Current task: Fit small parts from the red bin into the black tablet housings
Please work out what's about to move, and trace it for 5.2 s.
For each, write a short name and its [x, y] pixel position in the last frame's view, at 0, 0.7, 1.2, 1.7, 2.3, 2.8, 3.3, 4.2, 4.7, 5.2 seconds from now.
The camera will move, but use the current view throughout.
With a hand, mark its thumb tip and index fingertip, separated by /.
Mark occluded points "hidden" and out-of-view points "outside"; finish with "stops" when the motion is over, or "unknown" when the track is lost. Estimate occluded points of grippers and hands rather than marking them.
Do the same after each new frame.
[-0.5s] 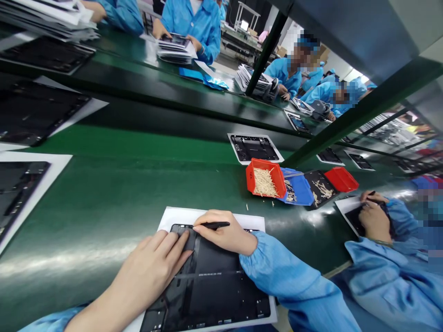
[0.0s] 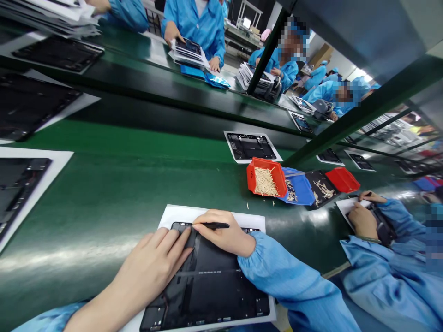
black tweezers: [211, 225] [211, 228] [224, 222] [224, 222] [224, 219] [222, 225] [219, 236] [229, 222] [229, 222] [225, 232]
small dark flex part: [190, 227] [191, 226] [198, 226] [199, 226] [201, 225] [202, 225] [201, 226] [206, 226] stops
left hand: [187, 247]/[188, 229] [187, 245]/[188, 226] [186, 249]/[193, 231] [185, 251]/[195, 234] [187, 248]/[197, 228] [185, 247]/[196, 228] [185, 246]/[196, 229] [190, 245]/[202, 226] stops
right hand: [194, 226]/[191, 229] [194, 226]/[192, 231] [210, 220]/[208, 226] [209, 220]/[206, 223] [210, 218]/[206, 221] [209, 221]/[205, 226] [205, 229]/[201, 231] [213, 221]/[212, 227] [215, 220]/[211, 223] [211, 227]/[208, 230]

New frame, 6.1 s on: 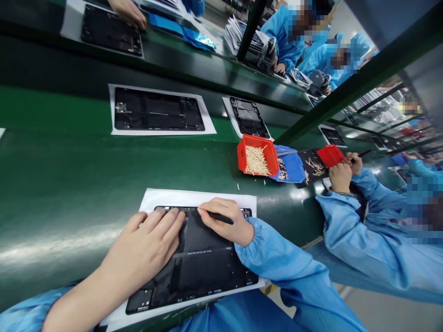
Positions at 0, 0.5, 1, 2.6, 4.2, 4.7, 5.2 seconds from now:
black tweezers: [217, 217] [211, 215] [201, 217] [297, 163] [307, 158] [302, 157] [298, 156]
small dark flex part: [191, 210] [186, 211] [181, 210] [189, 209] hidden hidden hidden
left hand: [177, 228]/[184, 213] [176, 231]/[180, 219] [176, 214]/[180, 207] [158, 182]/[160, 176] unknown
right hand: [201, 212]/[196, 214] [194, 213]/[191, 215] [184, 214]/[180, 216] [292, 154]/[280, 155] [304, 157]/[295, 155] [281, 167]/[277, 168] [291, 154]/[290, 159]

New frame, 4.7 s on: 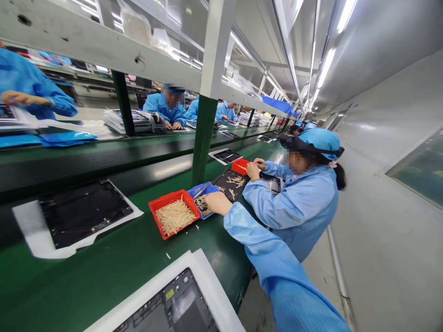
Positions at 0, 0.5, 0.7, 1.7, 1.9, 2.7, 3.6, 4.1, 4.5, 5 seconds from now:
black tweezers: [216, 185] [214, 186] [215, 187] [210, 196] [209, 194] [191, 214] [189, 217] [200, 205] stops
small dark flex part: hidden hidden hidden [194, 200] [197, 201] [182, 212] [179, 212] [182, 210] [182, 211] [180, 207]
right hand: [210, 202]/[208, 204] [208, 189]/[211, 192] [207, 189]/[210, 194] [203, 196]/[203, 201] [199, 195]/[198, 201] [186, 213]/[182, 214] [185, 215]/[180, 217] [188, 207]/[186, 210] stops

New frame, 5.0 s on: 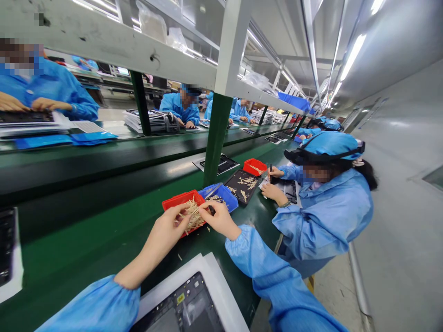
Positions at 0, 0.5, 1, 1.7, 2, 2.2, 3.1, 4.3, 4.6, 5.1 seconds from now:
black tweezers: [210, 209] [205, 219] [229, 202] [197, 234] [158, 301] [152, 322] outside outside outside outside
small dark flex part: [192, 208] [195, 212] [190, 204] [136, 278] outside outside outside outside outside outside
left hand: [191, 214]/[192, 211] [193, 214]/[196, 215] [192, 208]/[192, 211] [132, 277]/[138, 271] outside outside outside outside outside outside
right hand: [200, 210]/[199, 213] [199, 216]/[196, 222] [219, 197]/[217, 201] [189, 219]/[164, 233] outside/[125, 328] outside outside outside outside outside

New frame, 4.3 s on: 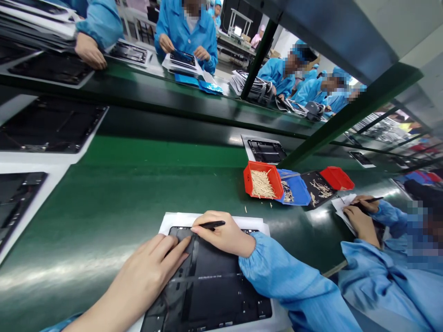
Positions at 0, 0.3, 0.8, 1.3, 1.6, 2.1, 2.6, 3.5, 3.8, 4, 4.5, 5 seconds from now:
black tweezers: [209, 225] [209, 226] [208, 231] [217, 221] [217, 221] [218, 220] [218, 218] [214, 231] [220, 223] [221, 222] [218, 234] [226, 219]
small dark flex part: [191, 233] [190, 230] [189, 231] [196, 230] [197, 230] [198, 230] [200, 229] [199, 230] [201, 230] [201, 230] [201, 230] [205, 230]
left hand: [182, 255]/[187, 240] [183, 252]/[187, 233] [183, 251]/[185, 232] [182, 254]/[192, 237] [178, 256]/[193, 239] [178, 255]/[195, 237] [184, 252]/[196, 231] [186, 250]/[197, 230] [187, 250]/[197, 229] stops
right hand: [193, 230]/[191, 231] [192, 229]/[192, 231] [191, 234]/[192, 235] [203, 224]/[202, 229] [203, 223]/[200, 226] [204, 221]/[200, 224] [205, 220]/[200, 225] [202, 227]/[199, 232] [208, 221]/[206, 227] [208, 222]/[205, 226] [204, 230]/[201, 234] [212, 222]/[208, 226]

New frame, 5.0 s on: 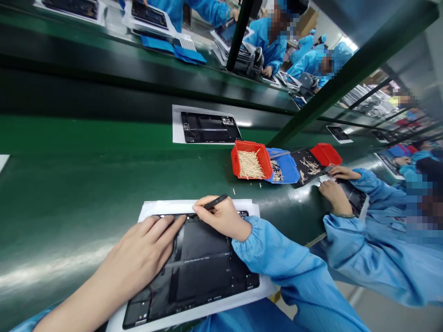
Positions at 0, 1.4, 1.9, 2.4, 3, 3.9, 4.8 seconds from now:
black tweezers: [211, 204] [208, 215] [214, 213] [213, 219] [212, 220] [205, 217] [203, 222]
small dark flex part: [190, 217] [191, 215] [191, 216] [189, 216] [184, 217] [178, 217] [179, 217]
left hand: [172, 238]/[185, 217] [172, 237]/[187, 216] [172, 236]/[187, 216] [172, 238]/[183, 218] [171, 235]/[177, 220] [170, 221]/[175, 214] [167, 218]/[176, 217]
right hand: [196, 208]/[193, 212] [193, 213]/[191, 219] [197, 212]/[195, 217] [197, 216]/[196, 220] [192, 222]/[191, 222] [188, 216]/[186, 222] [185, 223]/[183, 225]

